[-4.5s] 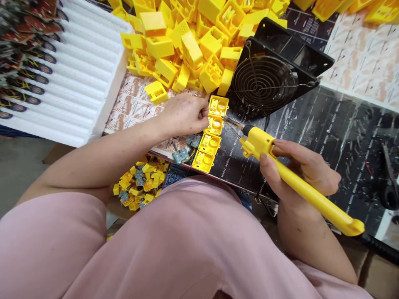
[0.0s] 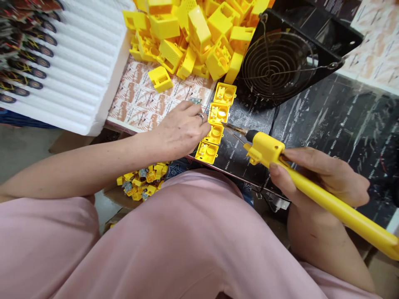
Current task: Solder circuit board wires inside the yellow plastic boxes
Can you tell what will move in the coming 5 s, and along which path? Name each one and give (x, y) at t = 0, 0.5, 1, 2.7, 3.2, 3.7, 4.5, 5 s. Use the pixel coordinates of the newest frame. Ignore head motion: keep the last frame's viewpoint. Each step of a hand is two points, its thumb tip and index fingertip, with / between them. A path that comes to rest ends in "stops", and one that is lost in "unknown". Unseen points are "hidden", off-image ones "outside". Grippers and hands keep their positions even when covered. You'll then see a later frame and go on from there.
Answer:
yellow soldering gun: (268, 150) (273, 148) (270, 140) (314, 154) (331, 159) (360, 168) (354, 143) (239, 82)
yellow plastic box: (224, 94) (224, 94) (224, 94) (224, 94) (224, 94) (224, 94) (224, 94) (230, 107)
bunch of yellow plastic boxes: (214, 133) (214, 133) (214, 133) (214, 133) (126, 154) hidden hidden hidden
yellow plastic box: hidden hidden hidden hidden hidden hidden (208, 125) (207, 136)
yellow plastic box: hidden hidden hidden hidden hidden hidden (189, 87) (185, 123)
green circuit board with wires: (183, 147) (183, 147) (183, 147) (183, 147) (96, 167) hidden hidden hidden
left hand: (201, 127)/(198, 133) (205, 107)/(208, 106) (206, 111)/(204, 115) (195, 148)/(209, 111) (111, 169)/(124, 159) (183, 129)/(191, 129) (198, 132)/(219, 123) (199, 143)/(208, 123)
right hand: (261, 162)/(277, 152) (266, 158)/(300, 144) (265, 151)/(283, 135) (326, 173)/(352, 153) unknown

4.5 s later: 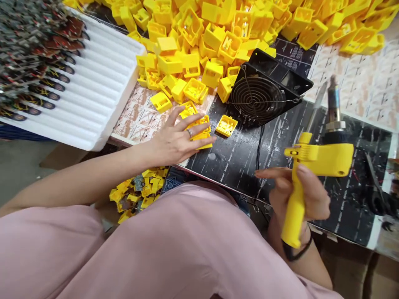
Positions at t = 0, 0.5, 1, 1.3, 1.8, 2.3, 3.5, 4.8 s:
yellow soldering gun: (315, 159) (230, 108) (240, 146) (245, 148) (236, 151) (241, 152) (252, 151) (263, 151)
yellow plastic box: (226, 125) (223, 126) (225, 165) (223, 169) (215, 168) (213, 170) (209, 170) (209, 170)
yellow plastic box: (204, 141) (204, 151) (208, 152) stops
yellow plastic box: (201, 125) (201, 124) (202, 123) (202, 123) (214, 125) (215, 130) (207, 137) (207, 137)
yellow plastic box: (188, 111) (209, 119) stops
left hand: (195, 147)/(214, 140) (196, 158)/(204, 140) (201, 149)/(215, 150) (199, 120)/(205, 112) (226, 113)/(215, 115) (214, 126)/(215, 123) (205, 99)/(199, 106) (151, 69)/(138, 37)
right hand: (268, 171)/(295, 166) (221, 135)/(217, 129) (220, 182)/(222, 164) (218, 180)/(223, 165) (214, 177)/(217, 168) (214, 181)/(218, 168) (218, 183)/(226, 167) (239, 159)/(237, 145)

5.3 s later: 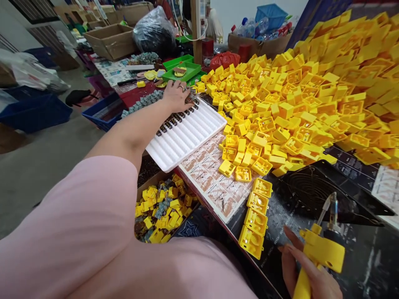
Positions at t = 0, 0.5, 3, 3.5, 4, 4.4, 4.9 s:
yellow soldering gun: (322, 251) (318, 247) hidden hidden (313, 247) (312, 246) (308, 243)
brown-backed circuit board with wires: hidden hidden hidden hidden (209, 74) (221, 156) (235, 177)
left hand: (194, 105)/(192, 88) (199, 107)/(197, 98) unknown

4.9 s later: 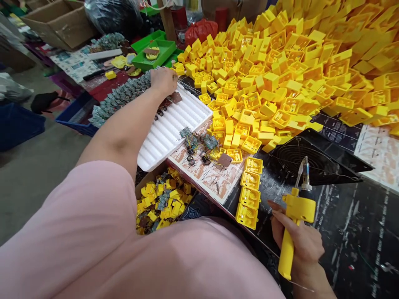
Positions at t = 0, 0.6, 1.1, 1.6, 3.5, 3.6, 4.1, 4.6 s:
yellow soldering gun: (296, 207) (291, 205) (291, 213) (297, 216) (384, 287) (336, 263) (288, 252) (288, 249)
green circuit board with wires: hidden (221, 168) (235, 184) (235, 184) hidden hidden hidden hidden
left hand: (186, 68)/(175, 77) (232, 182)/(227, 168) (223, 173)/(237, 176) (221, 179)/(216, 178) (236, 198)/(236, 199) (238, 199)/(237, 199) (235, 198)/(233, 197) (234, 196)/(232, 194)

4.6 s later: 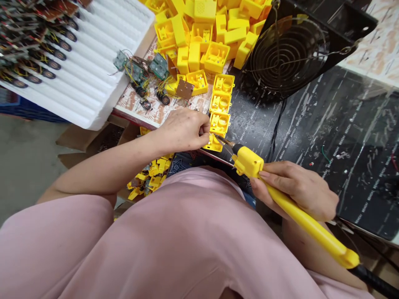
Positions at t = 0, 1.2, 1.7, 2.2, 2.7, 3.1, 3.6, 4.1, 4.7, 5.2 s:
yellow soldering gun: (251, 164) (268, 164) (267, 169) (254, 172) (261, 172) (270, 166) hidden hidden (246, 102) (297, 141)
yellow plastic box: (219, 123) (219, 123) (219, 123) (219, 123) (219, 123) (219, 123) (219, 123) (219, 123) (218, 123) (213, 130)
brown-backed circuit board with wires: (184, 90) (184, 90) (184, 90) (184, 90) (184, 90) (184, 90) (184, 90) (184, 90) (163, 58) hidden
left hand: (202, 133)/(203, 133) (204, 134)/(203, 136) (205, 131)/(202, 136) (203, 142)/(199, 145) (203, 143)/(198, 145) (202, 143)/(198, 144) (199, 142)/(196, 137) (155, 119)/(167, 118) (173, 45)/(164, 49) (200, 123)/(204, 126)
right hand: (248, 176)/(253, 180) (267, 171)/(283, 160) (268, 179)/(281, 169) (257, 187)/(259, 190) (264, 192)/(271, 195) (281, 189)/(275, 184) unknown

